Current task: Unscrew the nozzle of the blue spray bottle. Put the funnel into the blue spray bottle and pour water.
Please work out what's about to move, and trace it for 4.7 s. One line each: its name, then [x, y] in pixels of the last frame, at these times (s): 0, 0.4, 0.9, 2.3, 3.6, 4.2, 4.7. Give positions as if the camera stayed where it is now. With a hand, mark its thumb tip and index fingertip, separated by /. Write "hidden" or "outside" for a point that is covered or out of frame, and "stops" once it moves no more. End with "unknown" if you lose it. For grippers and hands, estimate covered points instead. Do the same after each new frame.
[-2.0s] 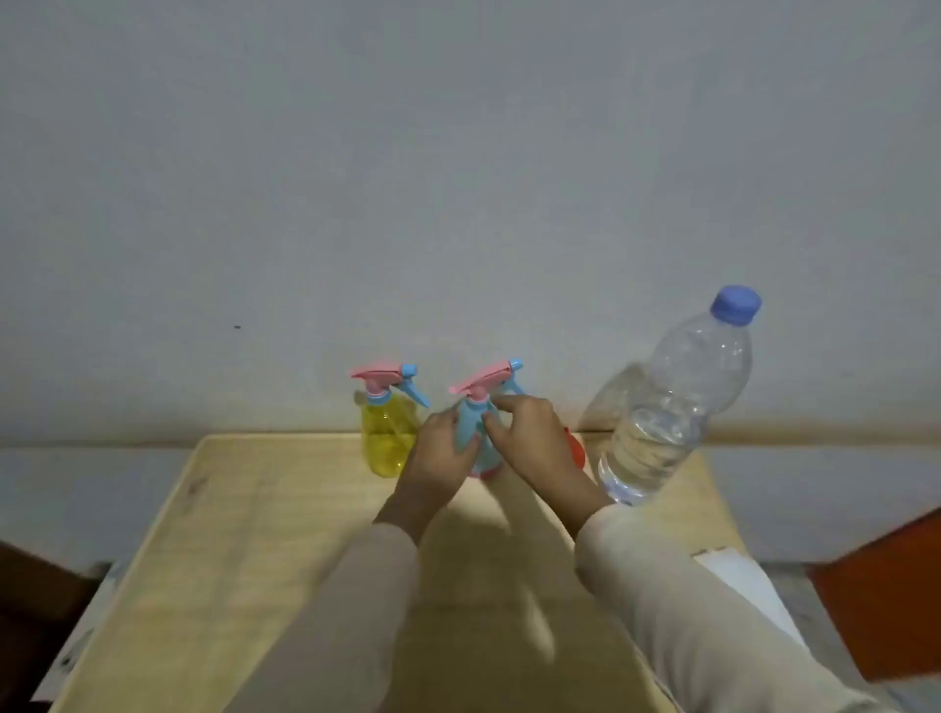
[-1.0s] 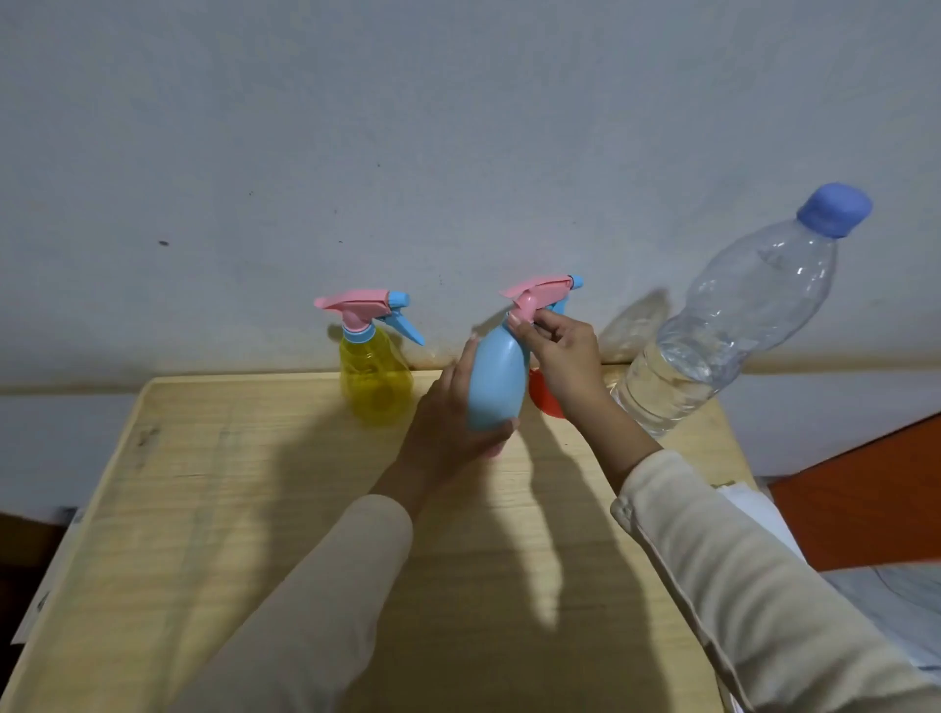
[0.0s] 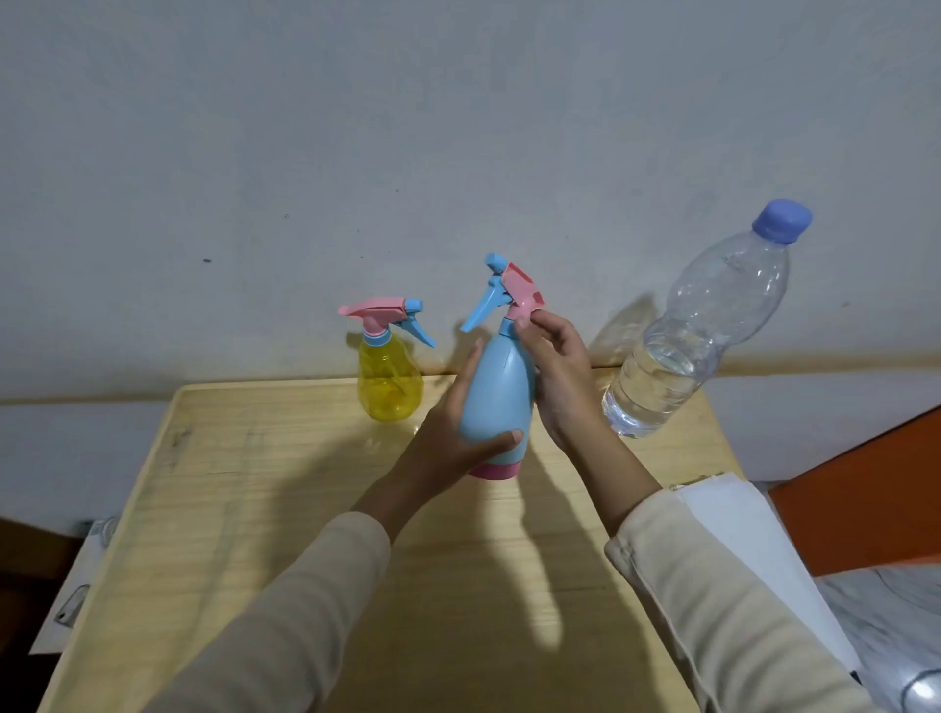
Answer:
blue spray bottle with pink base: [498, 403] [487, 403] [468, 423] [419, 446] [422, 439] [425, 444] [423, 456]
pink and blue spray nozzle: [513, 288] [535, 288] [625, 233] [481, 456] stops
red funnel: [561, 391] [561, 391] [561, 391] [561, 391] [485, 423] [462, 419] [403, 394]
left hand: [528, 432]/[484, 338] [519, 430]/[476, 330] [492, 457]/[461, 359] [439, 481]/[397, 407] [435, 460]/[395, 407] [433, 467]/[398, 411] [436, 464]/[404, 419]
right hand: [511, 320]/[519, 318] [498, 318]/[503, 316] [577, 258]/[586, 246] [515, 426]/[535, 417] [466, 441]/[486, 400] [429, 428]/[465, 378] [366, 417]/[379, 347]

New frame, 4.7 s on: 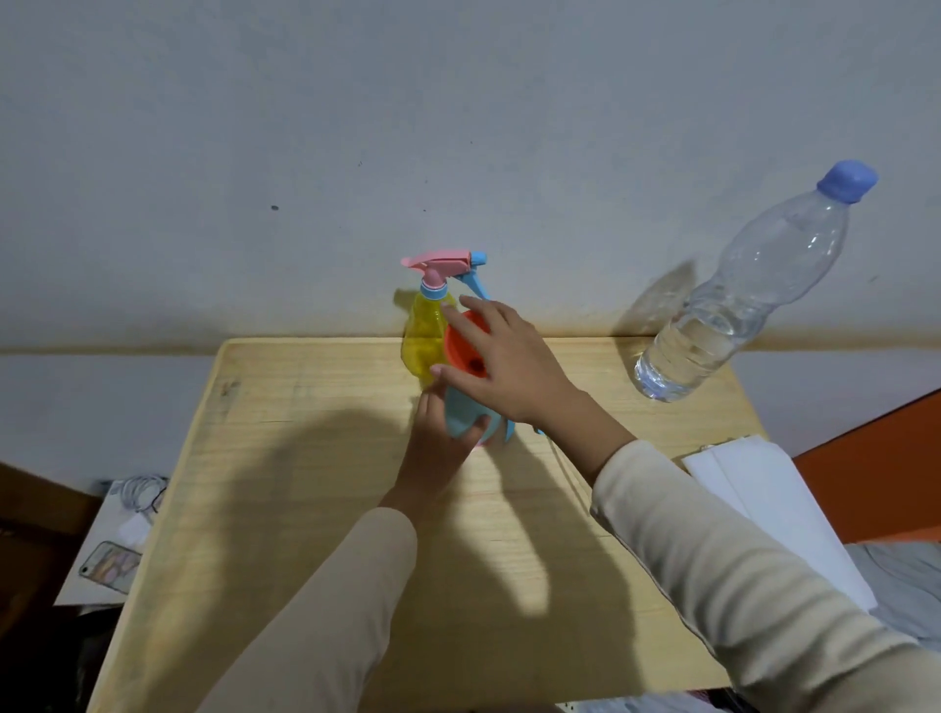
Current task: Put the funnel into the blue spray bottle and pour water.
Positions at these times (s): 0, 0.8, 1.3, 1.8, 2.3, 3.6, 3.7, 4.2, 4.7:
large clear plastic water bottle: [743, 291] [743, 291] [743, 291] [756, 303] [760, 442] [790, 516] [794, 515] [787, 509] [782, 506]
blue-purple bottle cap: [847, 181] [847, 181] [847, 181] [841, 202] [896, 333] outside outside outside [904, 378]
left hand: [490, 414]/[454, 373] [512, 418]/[449, 380] [763, 321]/[712, 283] [834, 287]/[766, 218] [873, 448]/[792, 336] outside outside outside [906, 366]/[847, 312]
right hand: [436, 361]/[446, 297] [504, 361]/[504, 299] [722, 392]/[749, 358] [712, 352]/[743, 307] [695, 490]/[747, 439] [774, 501]/[856, 393] [784, 504]/[861, 393] [782, 509]/[845, 400] [762, 509]/[848, 404]

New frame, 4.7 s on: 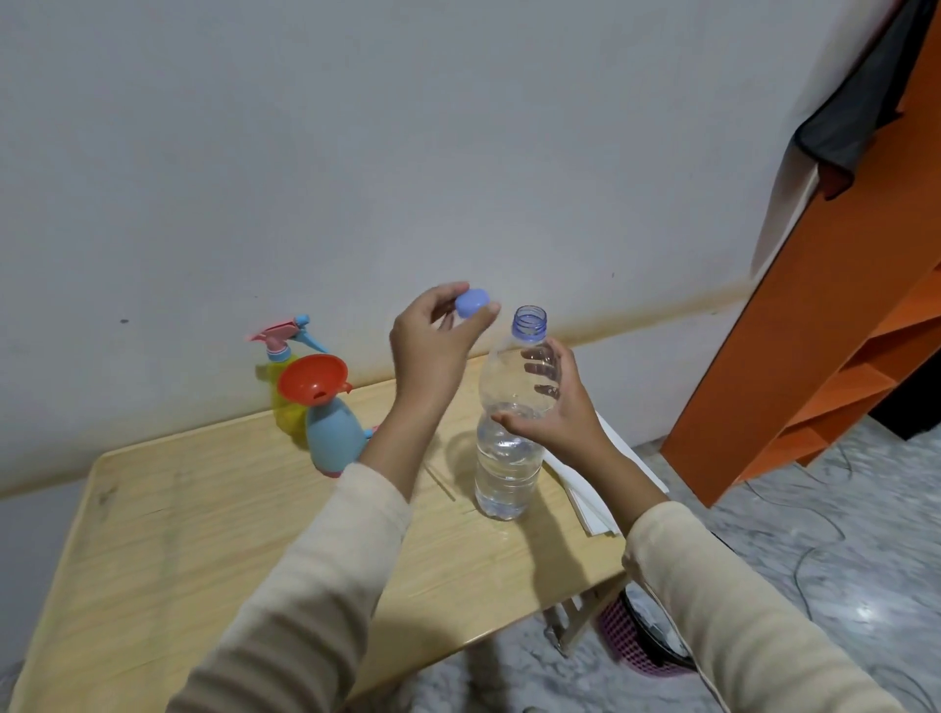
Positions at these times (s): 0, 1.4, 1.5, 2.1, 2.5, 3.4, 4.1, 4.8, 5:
large clear plastic water bottle: [516, 416] [523, 402] [522, 401] [462, 393] [460, 397] [461, 381] stops
blue-purple bottle cap: [472, 303] [413, 526] stops
left hand: [498, 301]/[472, 283] [570, 394]/[502, 330] [565, 390]/[500, 329] [413, 359]/[363, 345] [392, 371]/[352, 369] [385, 368]/[356, 374] stops
right hand: [491, 417]/[532, 341] [496, 475]/[516, 404] [497, 473]/[515, 404] [497, 449]/[481, 360] [495, 440]/[474, 360] [500, 416]/[467, 341] stops

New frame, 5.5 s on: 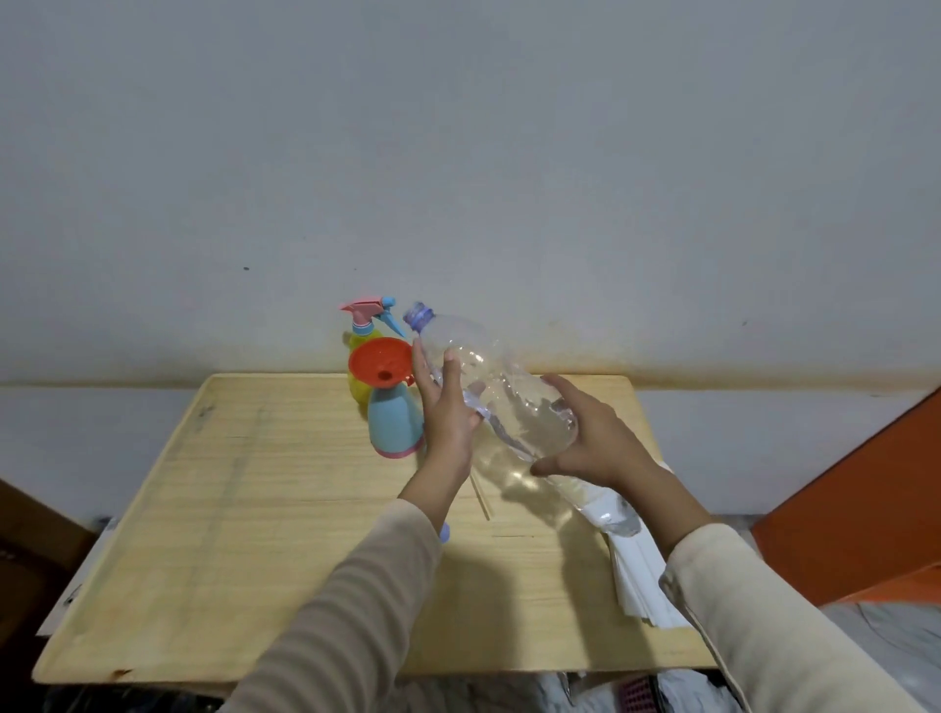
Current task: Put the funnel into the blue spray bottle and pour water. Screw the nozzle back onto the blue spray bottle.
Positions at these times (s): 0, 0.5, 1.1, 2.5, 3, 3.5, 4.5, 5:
blue spray bottle with pink base: [394, 419] [394, 419] [394, 419] [394, 419] [394, 419] [395, 424] [374, 428] [349, 440]
red funnel: [382, 362] [382, 362] [382, 362] [382, 362] [382, 362] [377, 361] [490, 430] [488, 431]
large clear plastic water bottle: [513, 412] [566, 387] [564, 389] [581, 406] stops
left hand: [453, 350]/[419, 335] [581, 341]/[553, 289] [589, 375]/[573, 313] [532, 423]/[534, 361] [378, 426]/[372, 407] [400, 411]/[381, 390] [376, 423]/[360, 396] [351, 435]/[333, 406]
right hand: [529, 471]/[538, 375] [530, 453]/[581, 381] [534, 445]/[568, 389] [557, 460]/[571, 431] [391, 386]/[432, 348] [348, 376]/[390, 330] [460, 434]/[507, 410] [454, 426]/[502, 398]

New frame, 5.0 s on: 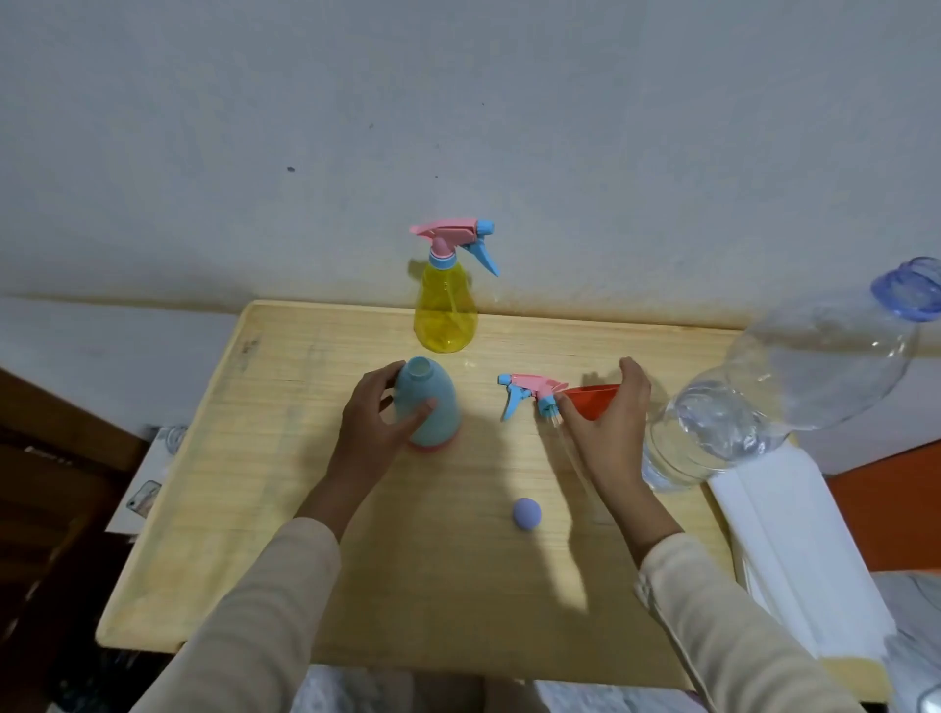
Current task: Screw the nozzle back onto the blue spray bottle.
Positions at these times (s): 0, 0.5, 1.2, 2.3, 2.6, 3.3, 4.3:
blue spray bottle with pink base: [426, 403] [422, 403] [421, 405] [424, 401] [425, 382] [412, 380] [408, 357]
pink and blue spray nozzle: [531, 388] [527, 387] [497, 238] [413, 334] [440, 299] [449, 230] [486, 242]
red funnel: [591, 400] [623, 405] stops
left hand: [433, 401]/[407, 361] [425, 403]/[396, 364] [429, 410]/[403, 369] [452, 417]/[403, 376] [450, 409]/[392, 323] [431, 418]/[399, 295] [437, 426]/[372, 281]
right hand: [557, 394]/[617, 362] [544, 395]/[555, 392] [477, 270]/[493, 245] [406, 363]/[411, 341] [423, 323]/[423, 314] [393, 273]/[435, 261] [419, 267]/[407, 295]

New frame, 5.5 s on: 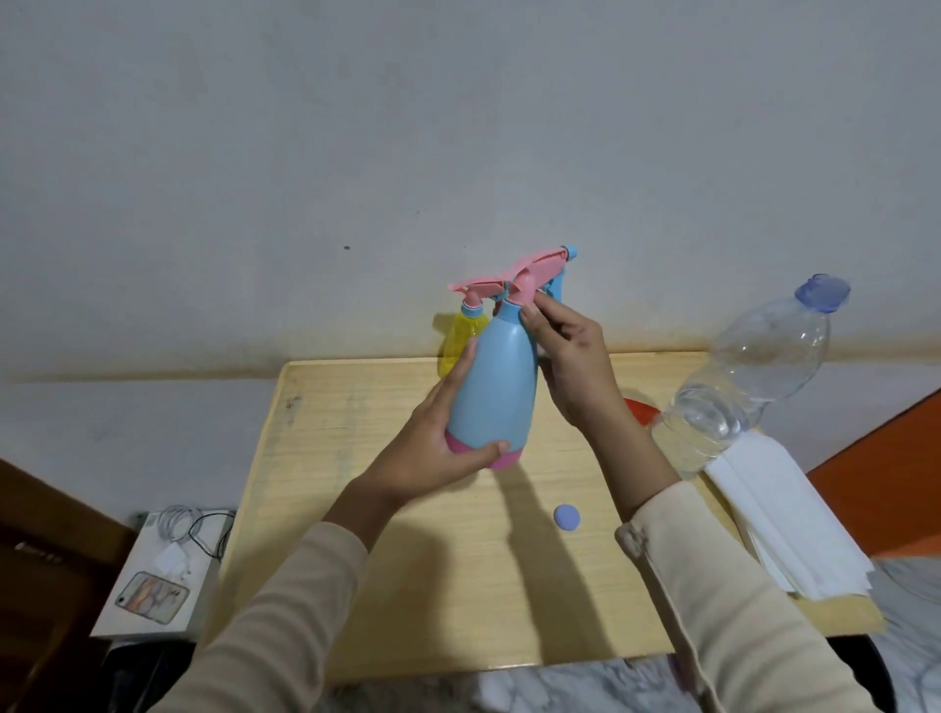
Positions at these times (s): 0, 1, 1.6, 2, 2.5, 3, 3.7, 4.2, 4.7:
blue spray bottle with pink base: [494, 388] [498, 460] [471, 496] [482, 551] [473, 572] [459, 583] [472, 596] [556, 481] [561, 378]
pink and blue spray nozzle: [538, 275] [520, 329] [454, 372] [443, 434] [428, 452] [418, 460] [426, 468] [552, 359] [581, 301]
left hand: [512, 442]/[476, 335] [529, 508]/[466, 436] [394, 500]/[369, 508] [387, 534]/[367, 550] [369, 545]/[355, 547] [365, 552]/[351, 555] [379, 567]/[361, 571] [538, 495]/[519, 452] [571, 394]/[558, 354]
right hand: [516, 306]/[503, 291] [500, 340]/[505, 341] [439, 385]/[451, 390] [436, 448]/[440, 450] [423, 469]/[427, 472] [412, 482]/[418, 483] [417, 485]/[418, 483] [536, 375]/[540, 361] [556, 324]/[581, 295]

